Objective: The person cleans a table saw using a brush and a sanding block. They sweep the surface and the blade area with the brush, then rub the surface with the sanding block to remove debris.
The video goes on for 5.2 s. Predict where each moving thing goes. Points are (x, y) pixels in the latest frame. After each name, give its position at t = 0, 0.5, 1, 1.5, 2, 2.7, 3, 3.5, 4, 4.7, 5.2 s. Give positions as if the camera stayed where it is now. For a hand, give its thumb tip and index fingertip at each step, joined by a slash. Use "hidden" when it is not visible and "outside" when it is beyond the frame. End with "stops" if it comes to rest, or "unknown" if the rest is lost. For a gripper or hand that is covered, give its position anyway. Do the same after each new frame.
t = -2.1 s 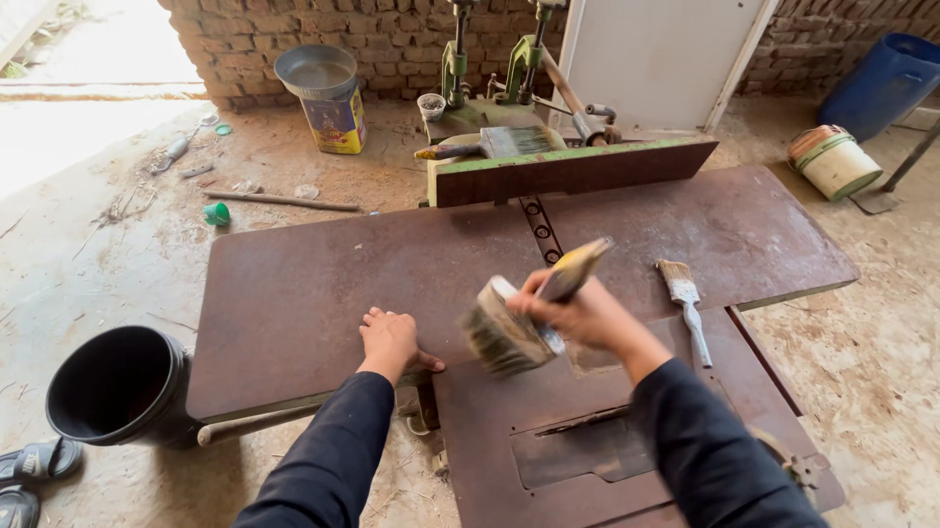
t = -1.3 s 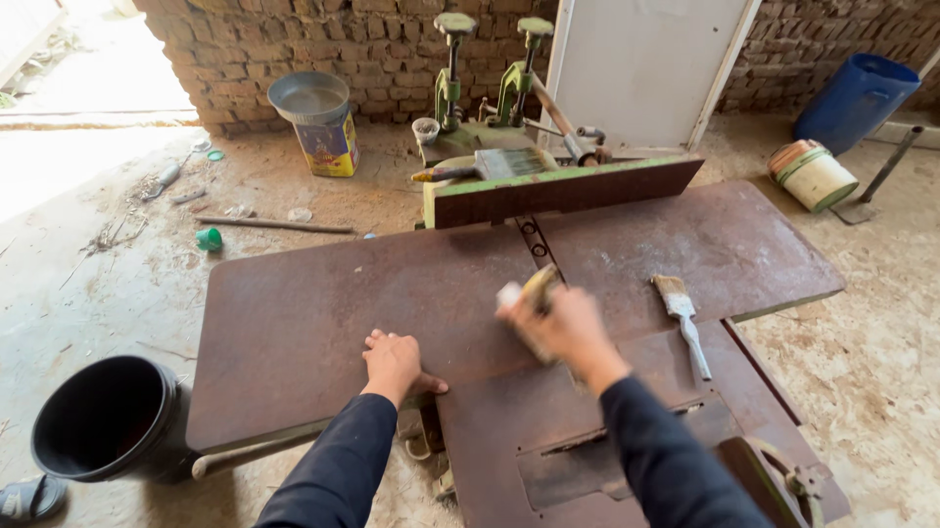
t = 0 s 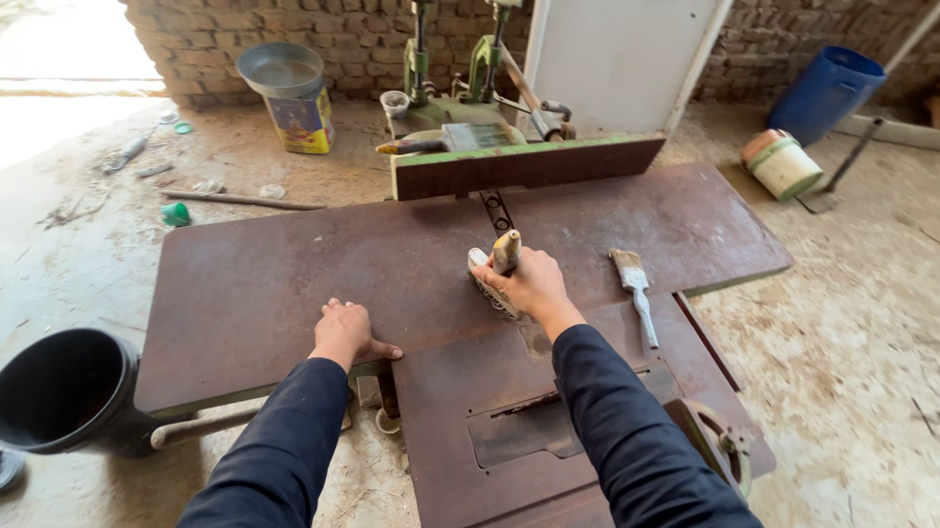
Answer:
wide paintbrush with white ferrule and yellow-tipped handle: (496, 274) (488, 268) (484, 272) (491, 270) (509, 240) (509, 285) (516, 262) (496, 217) (499, 173) (486, 171) (502, 171)
left hand: (400, 359)/(352, 314) (351, 322)/(341, 316) (354, 323)/(340, 315) (353, 327)/(345, 318) (355, 336)/(341, 330) (355, 302)/(357, 283) (371, 287)/(368, 231) (369, 295)/(369, 241) (376, 263)/(377, 255) stops
right hand: (475, 273)/(493, 271) (462, 271)/(481, 267) (460, 277)/(479, 272) (469, 271)/(486, 266) (497, 222)/(515, 229) (505, 277)/(517, 279) (513, 251)/(524, 258) (483, 222)/(490, 222) (480, 178)/(500, 179) (478, 152)/(493, 166) (511, 146)/(519, 160)

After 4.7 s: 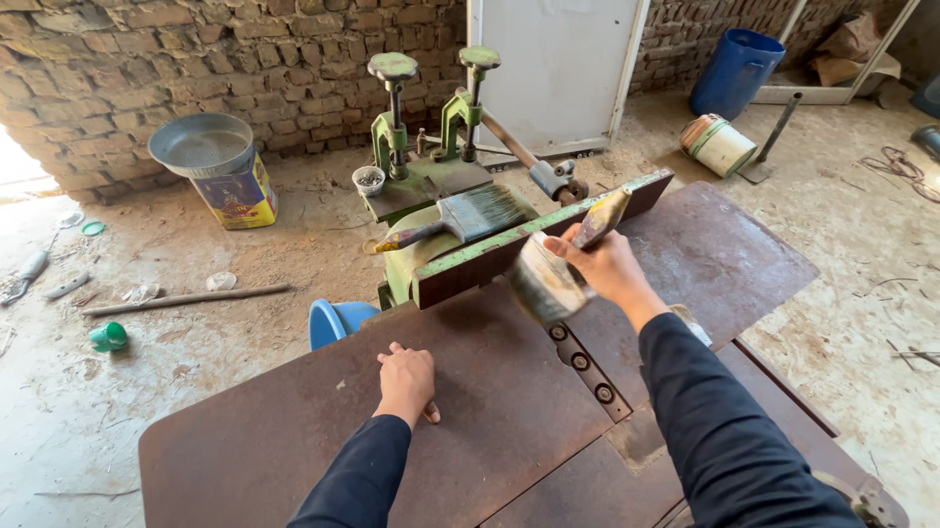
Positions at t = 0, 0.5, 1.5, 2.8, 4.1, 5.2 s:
wide paintbrush with white ferrule and yellow-tipped handle: (561, 264) (580, 262) (600, 335) (680, 402) (644, 289) (689, 332)
left hand: (417, 379)/(413, 363) (421, 379)/(415, 364) (427, 417)/(418, 382) (494, 428)/(472, 397) (490, 420)/(484, 405) (481, 400)/(478, 394)
right hand: (551, 247)/(563, 254) (586, 230)/(593, 241) (580, 303)/(587, 306) (622, 363)/(623, 356) (602, 246)/(598, 243) (637, 279)/(620, 275)

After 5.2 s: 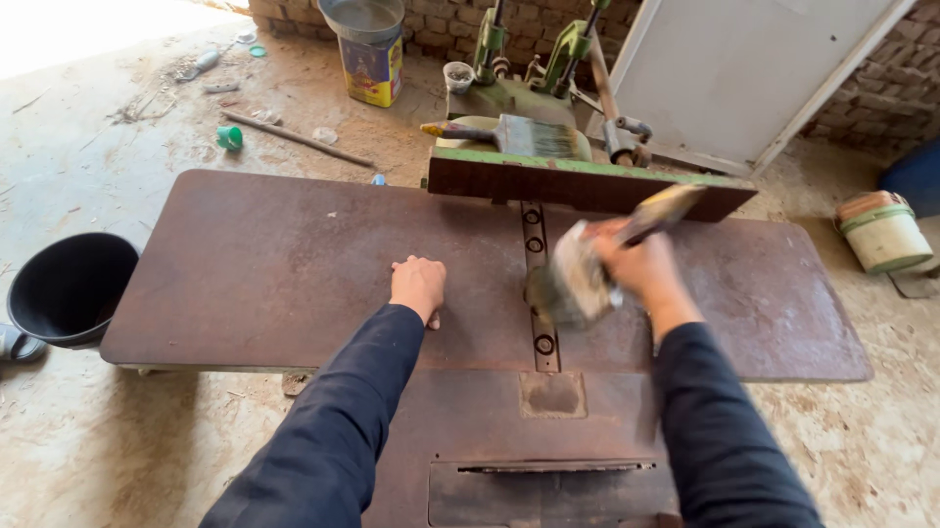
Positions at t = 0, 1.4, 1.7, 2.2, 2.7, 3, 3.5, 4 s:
wide paintbrush with white ferrule and yellow-tipped handle: (593, 264) (450, 334) (456, 340) stops
circular saw blade: (555, 466) (555, 466) (555, 466) (592, 479) (557, 470) (539, 495) (561, 482) (551, 480)
left hand: (430, 291)/(431, 286) (494, 350)/(483, 316) (587, 474)/(572, 436) (558, 499)/(554, 492) (533, 501)/(548, 462) (498, 448)/(523, 427) (508, 413)/(513, 369) (560, 438)/(565, 411)
right hand: (605, 232)/(595, 224) (576, 364)/(565, 367) (639, 441)/(640, 428) (634, 508)/(643, 466) (596, 469)/(592, 474) (569, 521)/(583, 451) (643, 465)/(645, 465) (618, 487)/(617, 482)

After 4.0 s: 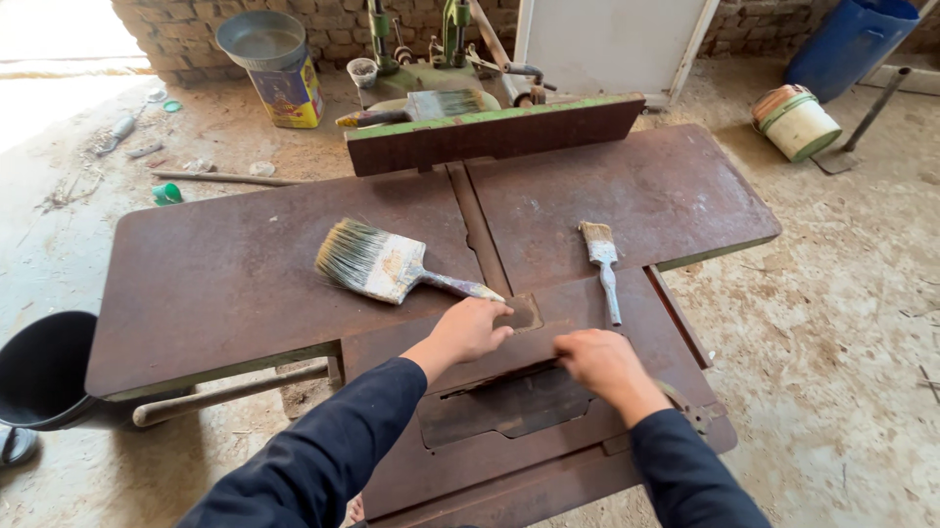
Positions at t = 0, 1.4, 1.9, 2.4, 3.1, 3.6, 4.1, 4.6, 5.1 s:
wide paintbrush with white ferrule and yellow-tipped handle: (394, 268) (394, 268) (394, 268) (382, 247) (474, 125) (476, 147) (479, 163) (483, 168) (501, 185)
circular saw blade: (514, 374) (488, 378) (508, 361) stops
left hand: (508, 333)/(508, 313) (474, 326)/(479, 317) (456, 290)/(458, 285) (419, 263)/(428, 237) (401, 268)/(387, 234) (406, 285)/(390, 236) (406, 284)/(391, 235) (406, 288)/(387, 245) (411, 288)/(391, 238)
right hand: (563, 357)/(562, 354) (491, 353)/(521, 361) (478, 304)/(482, 281) (460, 270)/(464, 248) (491, 102)/(500, 102) (478, 117)/(493, 116) (483, 129)/(499, 128) (489, 143)/(499, 147) (514, 151)/(521, 160)

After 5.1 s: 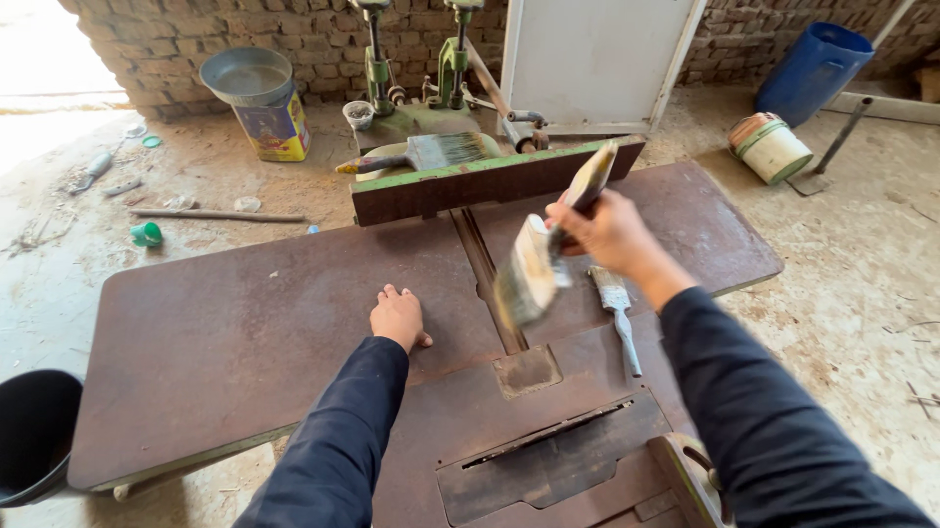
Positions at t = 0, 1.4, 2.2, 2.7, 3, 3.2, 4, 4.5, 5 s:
wide paintbrush with white ferrule and yellow-tipped handle: (543, 255) (542, 250) (518, 268) (503, 246) (551, 304) (523, 248) (489, 268) (412, 347) (406, 339)
left hand: (425, 345)/(402, 291) (424, 342)/(407, 309) (420, 327)/(409, 302) (420, 313)/(414, 299) (424, 339)/(413, 304) (421, 311)/(414, 296) (421, 330)/(413, 315) (428, 388)/(449, 306) (392, 345)/(433, 327)
right hand: (550, 214)/(553, 219) (548, 184)/(558, 202) (507, 236)/(524, 239) (507, 228)/(513, 228) (531, 224)/(533, 241) (534, 204)/(532, 225) (507, 243)/(514, 251) (512, 310)/(477, 319) (551, 416)/(536, 417)

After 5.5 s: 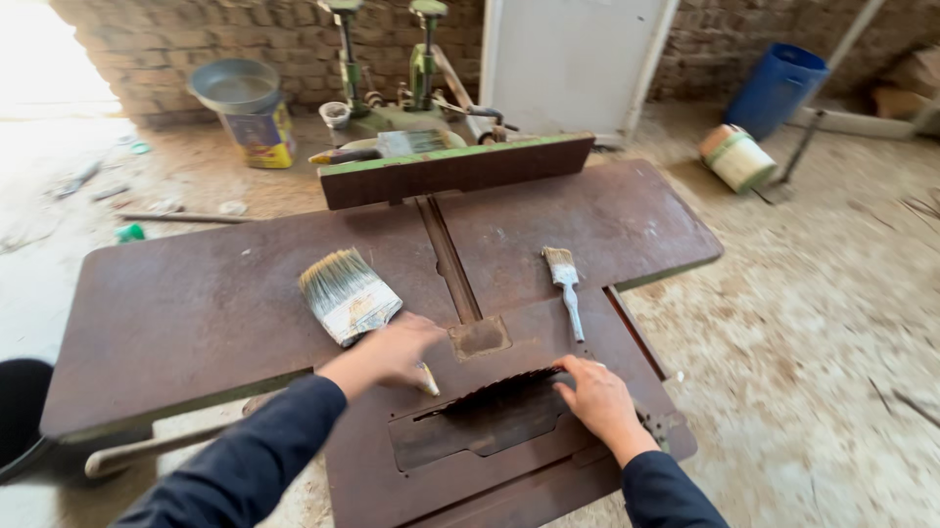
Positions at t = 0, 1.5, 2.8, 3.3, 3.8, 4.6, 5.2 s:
wide paintbrush with white ferrule and yellow-tipped handle: (360, 311) (372, 315) (477, 236) (463, 210) (499, 227) (495, 278) (455, 318)
left hand: (428, 372)/(442, 330) (499, 388)/(497, 382) (505, 261)/(504, 218) (431, 309)/(414, 286) (421, 344)/(401, 319) (362, 379)/(354, 344) (364, 384)/(356, 352)
right hand: (557, 385)/(559, 365) (525, 369)/(524, 371) (499, 236)/(491, 224) (465, 218)/(462, 209) (488, 232)/(499, 233) (452, 277)/(482, 271) (426, 286)/(452, 291)

